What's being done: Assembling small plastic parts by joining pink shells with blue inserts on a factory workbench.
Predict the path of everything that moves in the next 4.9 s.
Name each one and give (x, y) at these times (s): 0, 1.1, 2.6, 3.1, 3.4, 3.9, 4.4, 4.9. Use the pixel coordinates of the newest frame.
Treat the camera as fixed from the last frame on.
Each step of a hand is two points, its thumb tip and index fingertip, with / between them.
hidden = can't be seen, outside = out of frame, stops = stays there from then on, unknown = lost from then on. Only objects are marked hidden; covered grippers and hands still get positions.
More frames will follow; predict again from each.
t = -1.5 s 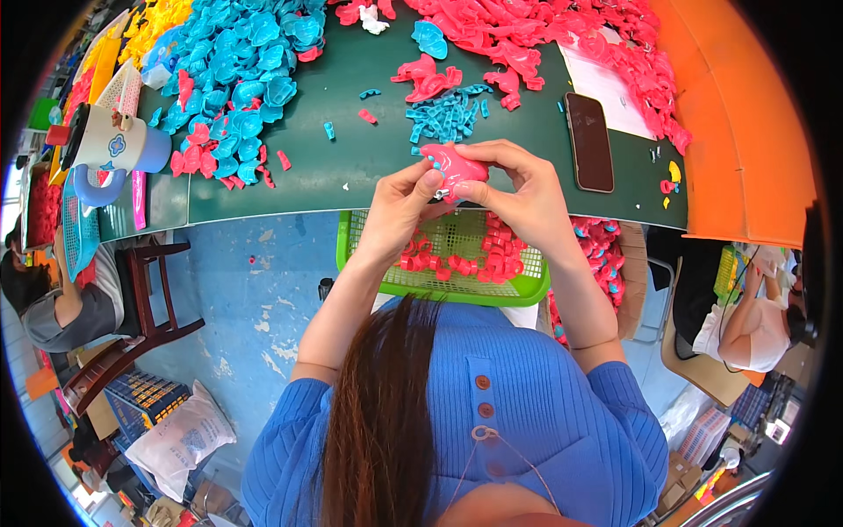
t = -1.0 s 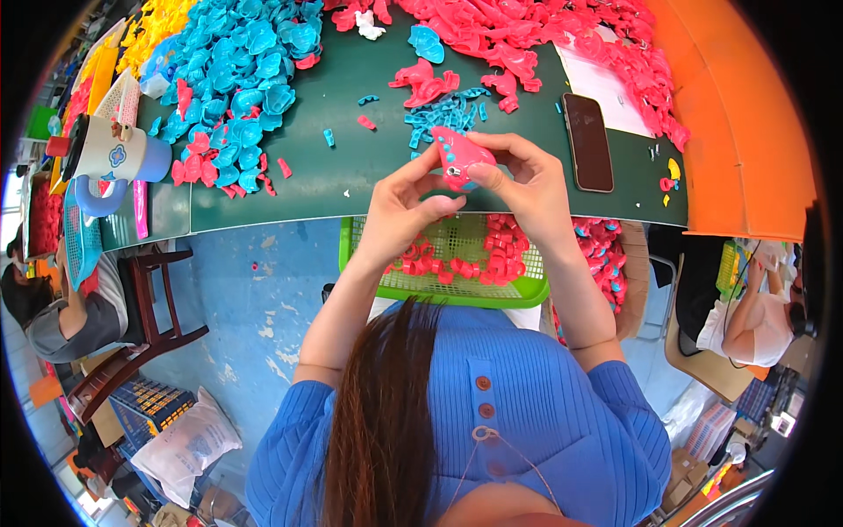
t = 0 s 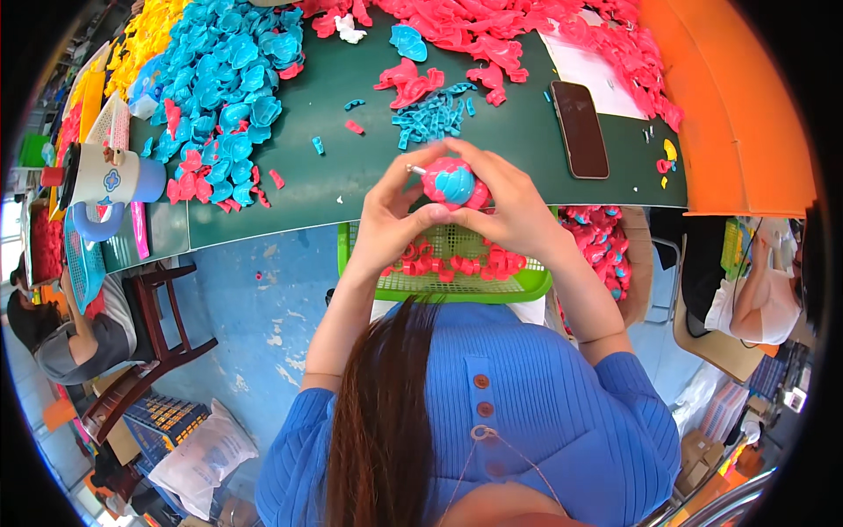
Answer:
pink and blue toy dinosaur body: (453, 184) (382, 197) (442, 208) hidden hidden hidden hidden hidden
pink shell with metal pin: hidden hidden hidden hidden hidden (659, 107) (445, 173) (403, 181)
left hand: (442, 201)/(430, 151) (386, 219)/(368, 176) (447, 234)/(432, 185) (512, 268)/(523, 228) (500, 266)/(512, 241) (445, 250)/(452, 229) (445, 190)/(423, 142) (403, 192)/(383, 146)
right hand: (447, 218)/(449, 144) (437, 249)/(434, 240) (475, 213)/(471, 194) (610, 239)/(605, 247) (631, 215)/(626, 234) (654, 115)/(659, 111) (473, 208)/(471, 189) (476, 106)/(477, 92)

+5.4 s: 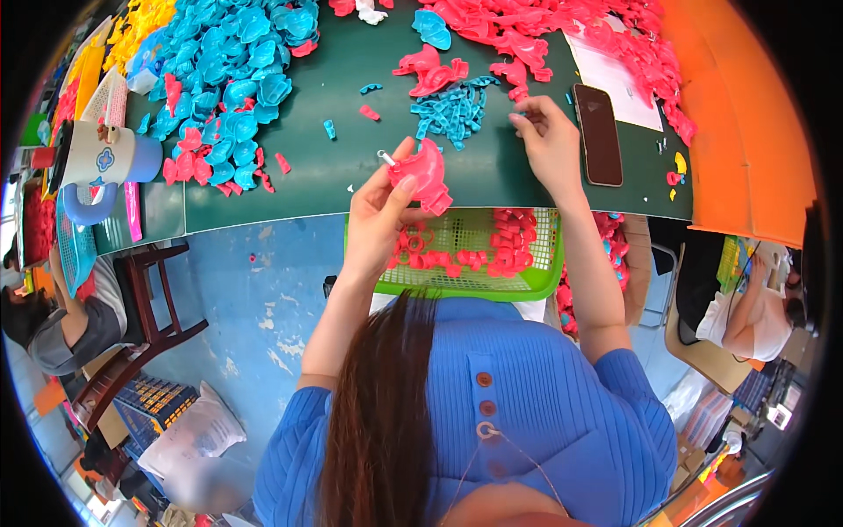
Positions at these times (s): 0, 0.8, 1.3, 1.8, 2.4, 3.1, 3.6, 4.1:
pink shell with metal pin: (421, 177) (447, 198) (441, 200) (445, 202) (430, 171) (295, 182) (300, 178) (400, 160)
small blue toothed strip: (518, 115) (441, 171) (438, 175) hidden hidden (301, 163) (305, 157) (415, 142)
blue belly insert: hidden hidden hidden hidden hidden (284, 90) (329, 87) (516, 167)
left hand: (412, 180)/(408, 146) (434, 189)/(447, 165) (424, 185)/(441, 165) (427, 179)/(451, 159) (429, 206)/(421, 138) (304, 202)/(283, 166) (304, 196)/(289, 163) (403, 189)/(384, 134)
right hand: (514, 118)/(515, 109) (463, 173)/(451, 162) (471, 191)/(455, 179) (460, 226)/(451, 168) (439, 197)/(437, 135) (285, 92)/(288, 85) (351, 73)/(360, 86) (534, 164)/(538, 154)

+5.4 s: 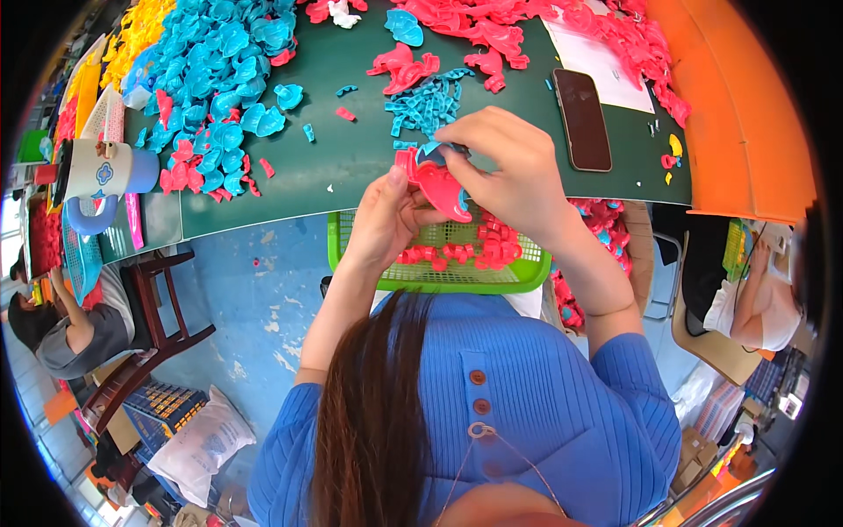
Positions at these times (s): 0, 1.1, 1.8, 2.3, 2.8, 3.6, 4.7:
pink shell with metal pin: (436, 186) (428, 164) (411, 163) (387, 165) (418, 154) (425, 173) (444, 153)
small blue toothed strip: (462, 202) (446, 186) (417, 183) (386, 181) (403, 164) (412, 169) (432, 144)
blue belly insert: (429, 153) (438, 147) (431, 151) (412, 160) (441, 170) hidden hidden
pink half shell: (487, 66) (487, 66) (487, 66) (492, 72) (521, 117) (433, 162) (451, 148)
left hand: (387, 165)/(436, 164) (450, 211)/(410, 133) (432, 188)/(397, 129) (396, 181)/(379, 137) (394, 167)/(414, 146) (408, 164)/(426, 171) (432, 187)/(431, 143)
right hand: (455, 149)/(449, 136) (453, 149)/(458, 141) (438, 156)/(455, 157) (502, 83)/(497, 72) (519, 129)/(530, 106) (445, 191)/(438, 144) (461, 168)/(453, 129)

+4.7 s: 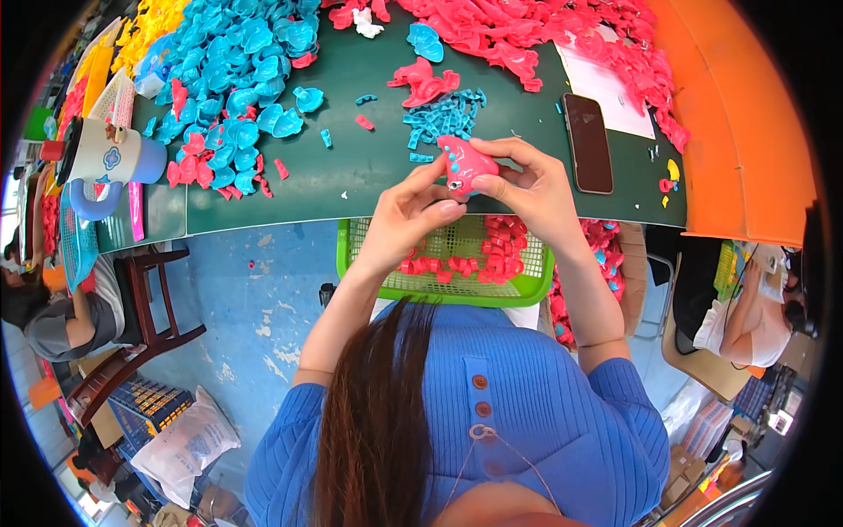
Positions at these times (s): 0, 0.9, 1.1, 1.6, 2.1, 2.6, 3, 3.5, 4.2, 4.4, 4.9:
pink shell with metal pin: (462, 169) (467, 186) (462, 184) (456, 205) (408, 196) (437, 204) (475, 196) (493, 189) (545, 245) hidden hidden
blue belly insert: hidden (462, 185) (458, 183) (450, 201) (397, 194) (428, 204) (466, 196) (486, 188) (546, 240) hidden hidden
pink half shell: (469, 165) (473, 169) (469, 166) (460, 191) (407, 184) (440, 188) (483, 178) (507, 169) hidden hidden hidden
small pink ring cap: hidden hidden hidden hidden hidden (447, 258) (511, 174) (525, 183) hidden hidden hidden
left hand: (449, 201)/(449, 157) (454, 194)/(452, 153) (458, 212)/(447, 158) (460, 238)/(453, 177) (410, 220)/(389, 173) (442, 238)/(419, 185) (475, 231)/(457, 179) (491, 220)/(475, 170) (545, 264)/(540, 215) (523, 277)/(529, 247) (475, 296)/(469, 296)
right hand: (479, 184)/(473, 147) (467, 213)/(473, 152) (467, 213)/(486, 168) (469, 212)/(477, 188) (438, 269)/(438, 263) (458, 257)/(454, 254) (517, 186)/(512, 162) (528, 197)/(525, 169) (569, 235)/(558, 232) (611, 254)/(593, 255) (666, 235)/(657, 224)

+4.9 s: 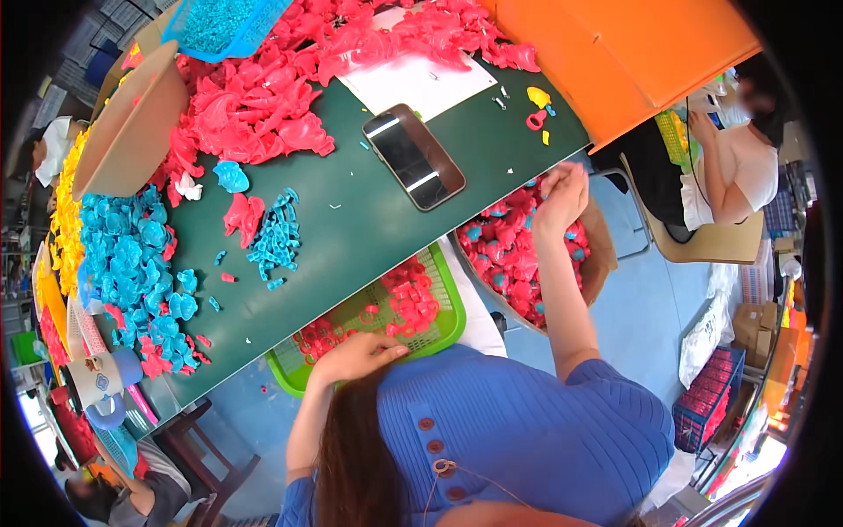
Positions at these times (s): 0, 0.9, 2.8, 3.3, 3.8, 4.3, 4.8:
pink shell with metal pin: hidden (428, 78) (288, 310) (291, 305) (296, 307) stops
small blue toothed strip: hidden hidden (314, 177) (334, 190) (281, 285) stops
left hand: (403, 353)/(405, 351) (187, 516)/(240, 519) (271, 316)/(272, 281) (277, 308)/(274, 278) (286, 302)/(291, 273) (296, 306)/(295, 274) (293, 312)/(288, 271)
right hand: (573, 167)/(557, 162) (444, 87)/(441, 79) (319, 177)/(313, 173) (334, 195)/(329, 182) (294, 281)/(280, 278) stops

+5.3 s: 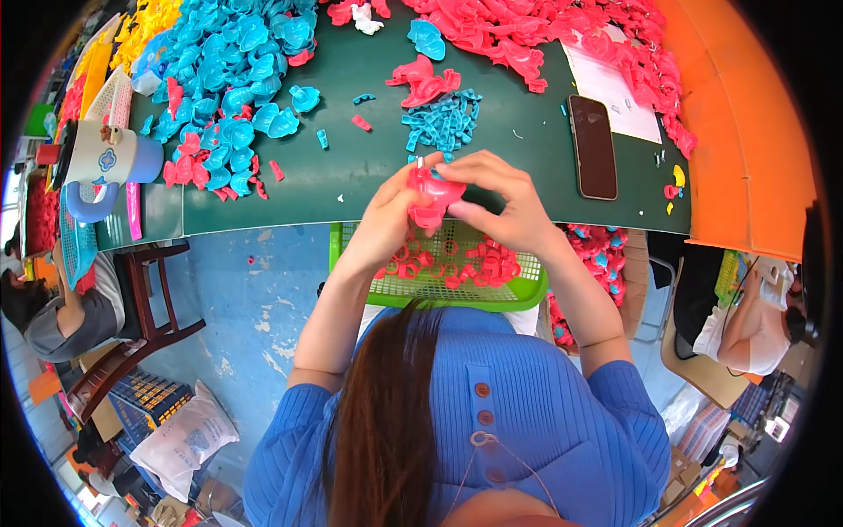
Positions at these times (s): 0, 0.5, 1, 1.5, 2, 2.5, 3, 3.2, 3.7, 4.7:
pink shell with metal pin: (433, 196) (445, 176) (442, 184) (354, 176) (295, 188) (360, 176) (418, 176) (421, 177) (419, 178) (380, 169)
small blue toothed strip: (436, 174) (446, 168) (458, 162) (376, 164) (311, 173) (384, 181) (440, 195) (444, 196) (440, 195) (386, 185)
blue belly insert: (283, 123) (283, 123) (283, 123) (283, 123) (282, 124) (393, 103) (425, 149) (426, 151) (424, 153) (393, 159)
left hand: (422, 194)/(439, 164) (462, 219)/(425, 132) (469, 217)/(425, 136) (372, 189)/(343, 154) (301, 195)/(282, 171) (336, 182)/(351, 154) (402, 171)/(413, 160) (403, 169)/(415, 160) (402, 168)/(410, 167) (406, 190)/(374, 136)
right hand: (455, 206)/(443, 177) (475, 189)/(473, 153) (480, 192)/(467, 165) (384, 156)/(377, 155) (290, 118)/(277, 117) (403, 104)/(404, 94) (447, 146)/(450, 137) (444, 151)/(450, 144) (440, 159)/(446, 149) (408, 165)/(408, 143)

